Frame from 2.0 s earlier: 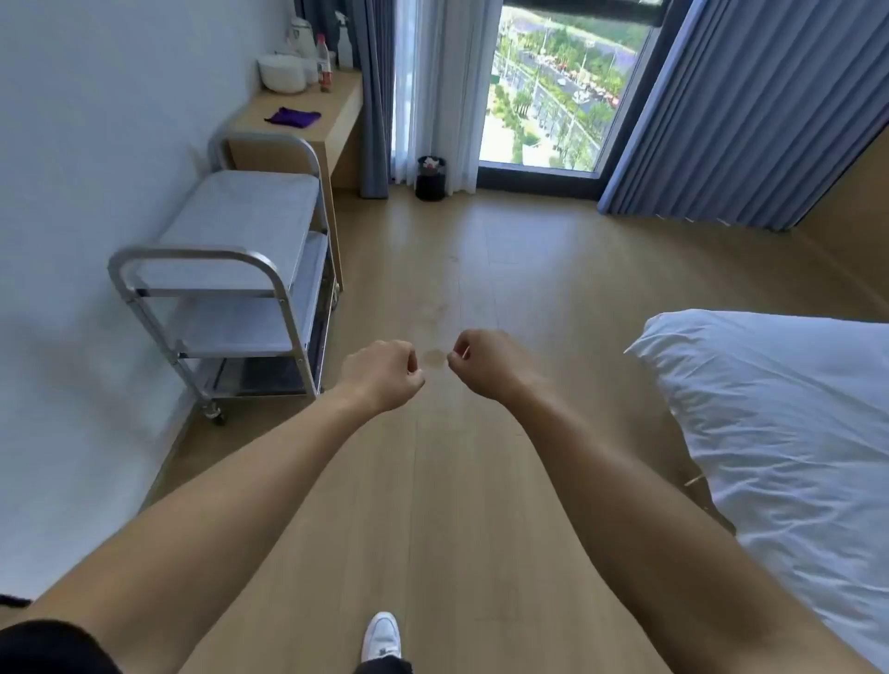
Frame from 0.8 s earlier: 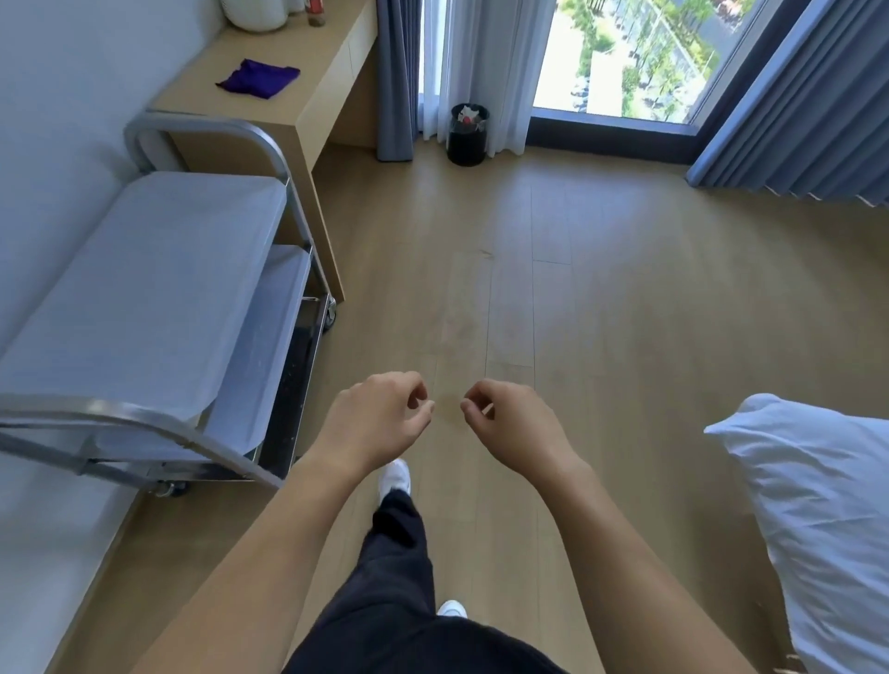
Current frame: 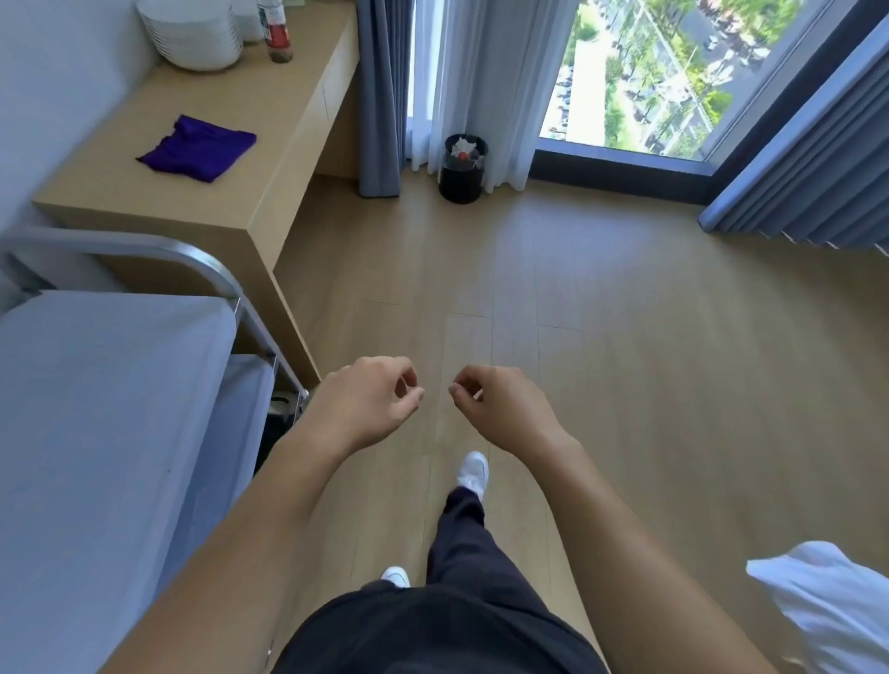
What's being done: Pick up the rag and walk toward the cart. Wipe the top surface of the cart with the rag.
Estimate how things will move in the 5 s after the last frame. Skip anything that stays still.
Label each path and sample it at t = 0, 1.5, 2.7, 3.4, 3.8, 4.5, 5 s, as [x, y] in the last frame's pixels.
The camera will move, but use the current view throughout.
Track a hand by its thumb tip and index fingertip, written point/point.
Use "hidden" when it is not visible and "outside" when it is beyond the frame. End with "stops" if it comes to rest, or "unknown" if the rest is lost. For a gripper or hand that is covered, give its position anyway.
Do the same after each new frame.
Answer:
purple rag: [199, 149] [199, 149] [208, 153] [259, 219] [280, 318] [63, 528] [9, 609]
left hand: [423, 388]/[414, 389] [279, 63]/[278, 74] [222, 142]/[225, 147] [289, 247]/[292, 251] [317, 339]/[319, 341] [118, 541]/[131, 541] outside
right hand: [455, 386]/[454, 392] [296, 58]/[303, 70] [220, 155]/[196, 151] [253, 227]/[236, 220] [276, 331]/[258, 328] [42, 555]/[11, 559] outside

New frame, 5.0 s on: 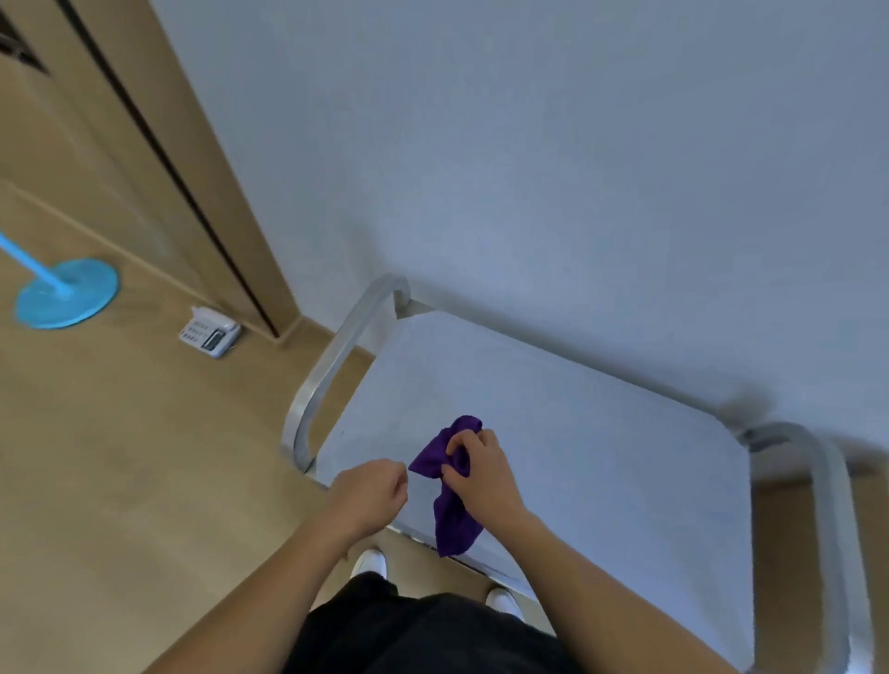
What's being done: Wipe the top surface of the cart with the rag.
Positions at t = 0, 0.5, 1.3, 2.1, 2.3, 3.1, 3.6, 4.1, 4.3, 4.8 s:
purple rag: [451, 479] [407, 459] [371, 456] [409, 440] [383, 456] [372, 475] [393, 446] [396, 401] [447, 355] [451, 340]
left hand: [406, 479]/[404, 484] [355, 493]/[355, 486] [324, 510]/[341, 482] [322, 509]/[342, 481] [327, 507]/[344, 483] [325, 515]/[354, 481] [348, 500]/[363, 459] [367, 469]/[374, 439] [363, 477]/[372, 442] [363, 466]/[376, 426]
right hand: [444, 469]/[447, 452] [412, 476]/[425, 445] [376, 505]/[367, 466] [418, 453]/[412, 428] [381, 483]/[379, 451] [376, 504]/[376, 473] [394, 475]/[389, 441] [399, 428]/[383, 394] [446, 369]/[444, 343] [450, 354]/[449, 323]

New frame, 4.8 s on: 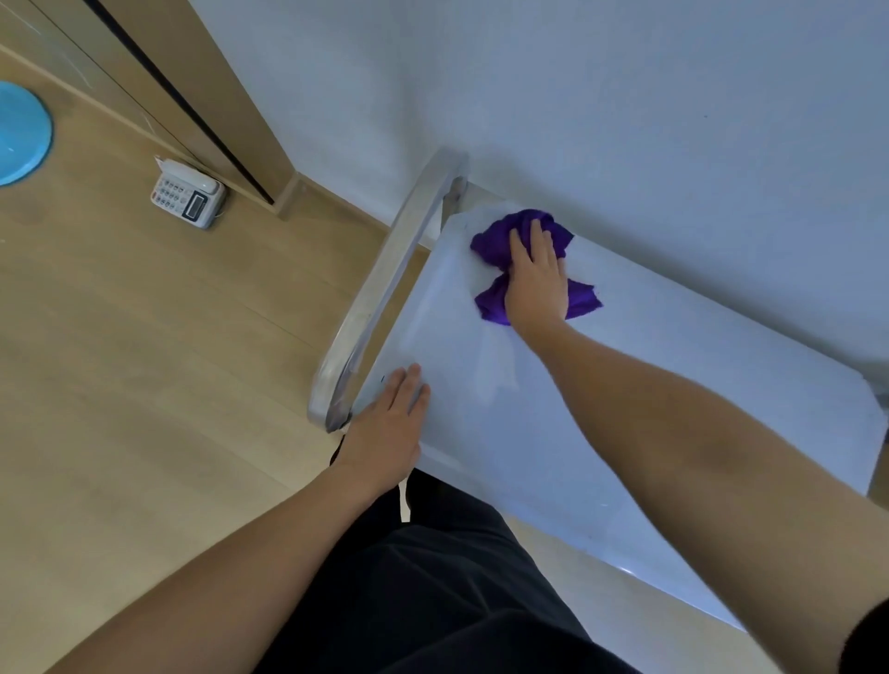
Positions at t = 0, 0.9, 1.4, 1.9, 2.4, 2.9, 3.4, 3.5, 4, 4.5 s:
purple rag: [528, 267] [477, 346] [472, 406] [500, 440] [654, 510] [758, 569] [789, 586] [758, 571] [771, 564] [768, 560]
left hand: [410, 433]/[423, 381] [418, 446]/[417, 388] [424, 438]/[427, 380] [451, 458]/[456, 424] [585, 534]/[614, 499] [630, 559]/[630, 526] [616, 567]/[641, 525] [613, 568]/[638, 524] [619, 568]/[643, 524] [623, 561]/[638, 523]
right hand: [518, 277]/[520, 230] [476, 365]/[467, 328] [452, 433]/[458, 388] [481, 456]/[491, 416] [642, 519]/[657, 484] [734, 577]/[752, 541] [776, 596]/[790, 561] [738, 581]/[751, 540] [759, 578]/[767, 538] [770, 579]/[779, 537]

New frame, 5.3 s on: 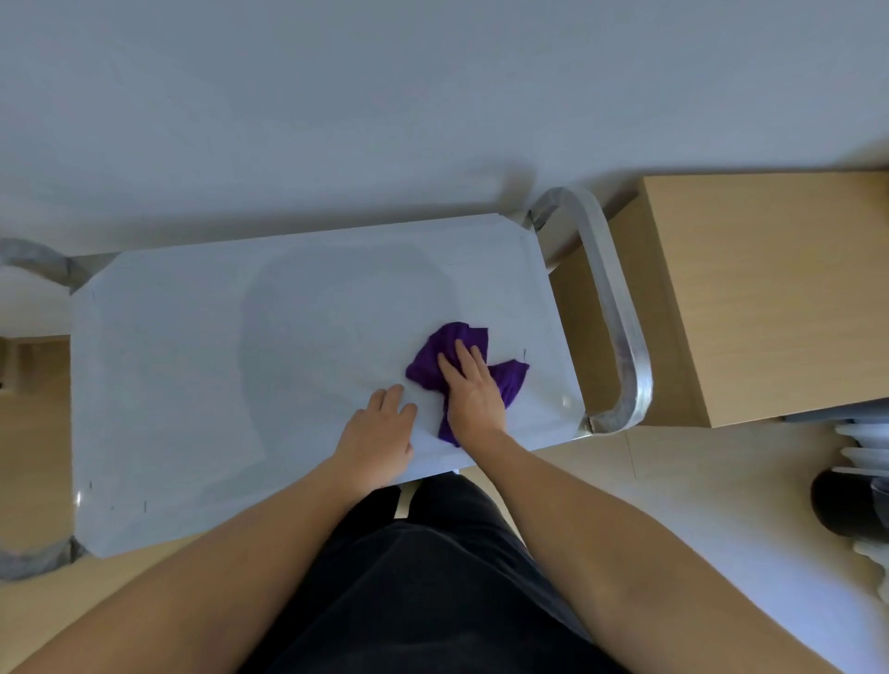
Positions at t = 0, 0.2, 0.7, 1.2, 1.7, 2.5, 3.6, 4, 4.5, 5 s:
purple rag: [461, 372] [507, 338] [497, 294] [464, 297] [444, 307] [459, 302] [376, 375] [321, 363] [296, 350] [290, 326]
left hand: [399, 440]/[406, 410] [420, 423]/[423, 378] [439, 405]/[436, 369] [443, 410]/[440, 361] [443, 412]/[437, 363] [364, 459]/[361, 413] [219, 500]/[230, 451] [219, 470]/[232, 434] [261, 445]/[250, 395] [262, 437]/[251, 389]
right hand: [459, 391]/[445, 351] [512, 350]/[503, 315] [501, 302]/[485, 276] [469, 303]/[457, 276] [451, 315]/[421, 290] [459, 315]/[448, 280] [375, 397]/[371, 348] [323, 380]/[316, 339] [297, 361]/[278, 327] [282, 337]/[263, 298]

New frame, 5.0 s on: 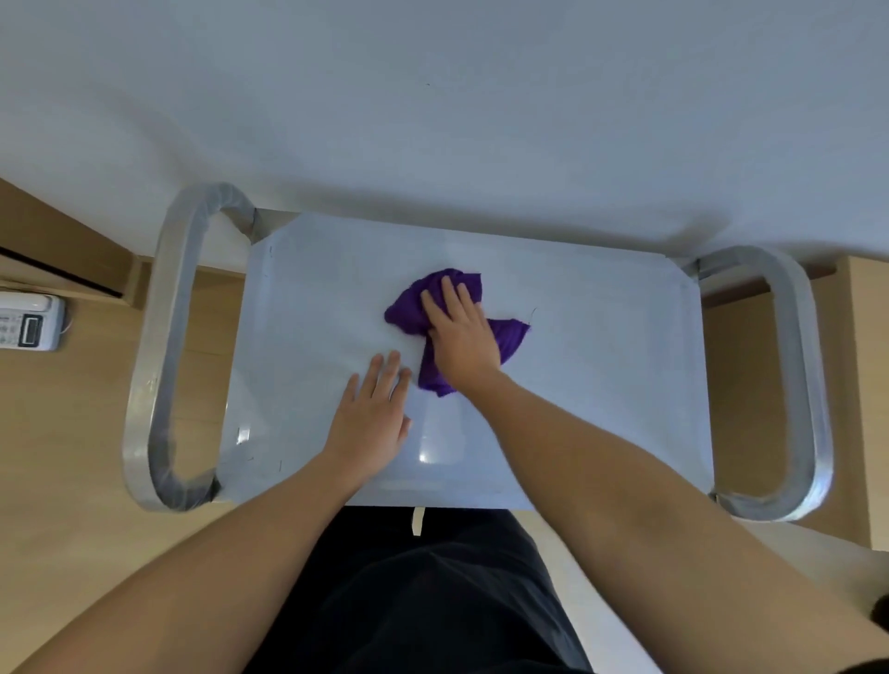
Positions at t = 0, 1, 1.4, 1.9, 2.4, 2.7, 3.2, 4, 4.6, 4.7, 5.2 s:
purple rag: [449, 322] [485, 300] [590, 307] [585, 313] [610, 322] [652, 315] [613, 317] [413, 328] [316, 310] [332, 296] [314, 281]
left hand: [401, 424]/[400, 374] [406, 422]/[402, 376] [493, 416]/[500, 380] [530, 433]/[529, 398] [533, 431]/[531, 398] [536, 424]/[534, 395] [502, 421]/[497, 383] [314, 416]/[312, 373] [309, 418]/[309, 371] stops
right hand: [439, 331]/[430, 290] [476, 318]/[461, 270] [597, 318]/[585, 271] [584, 338]/[562, 292] [599, 348]/[591, 294] [652, 330]/[647, 291] [618, 326]/[604, 292] [412, 346]/[392, 312] [320, 335]/[290, 296] [337, 298]/[317, 264] [326, 291]/[297, 250]

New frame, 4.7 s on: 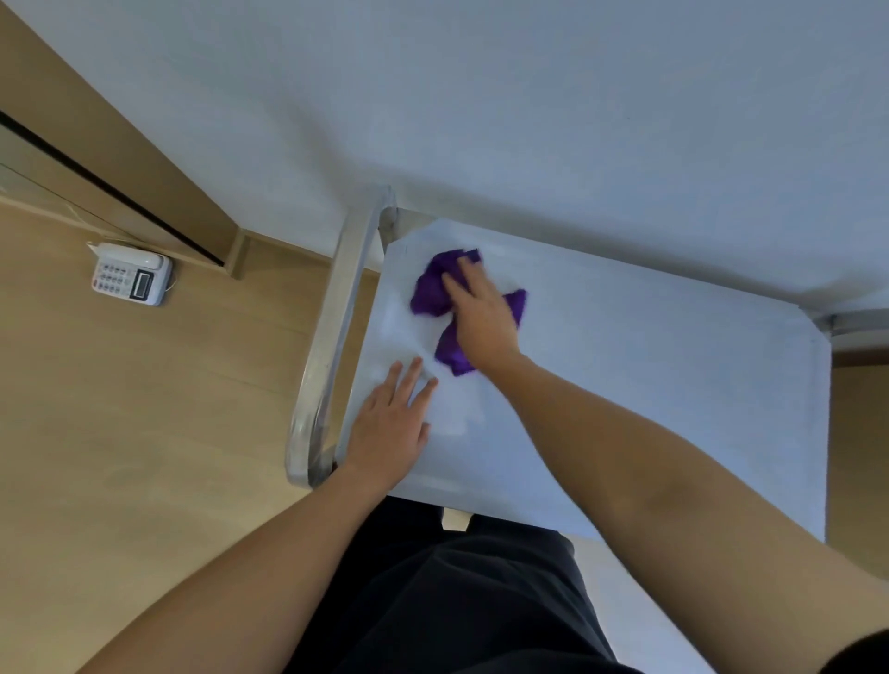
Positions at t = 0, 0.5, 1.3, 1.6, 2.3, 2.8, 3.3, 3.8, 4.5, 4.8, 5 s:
purple rag: [460, 304] [447, 288] [608, 365] [712, 450] [782, 467] [789, 403] [645, 409] [581, 451] [471, 464] [471, 502] [471, 580]
left hand: [427, 419]/[432, 373] [425, 420]/[432, 375] [511, 437]/[531, 401] [599, 471]/[628, 441] [627, 505]/[644, 466] [635, 504]/[645, 464] [599, 508]/[608, 467] [534, 531]/[545, 486] [405, 534]/[414, 500] [411, 570]/[415, 560] [407, 605]/[409, 599]
right hand: [464, 307]/[451, 272] [456, 298]/[436, 256] [611, 372]/[598, 334] [719, 459]/[714, 415] [777, 465]/[797, 433] [770, 399]/[779, 373] [641, 428]/[630, 389] [575, 473]/[562, 430] [462, 484]/[461, 447] [470, 505]/[475, 474] [470, 569]/[476, 536]

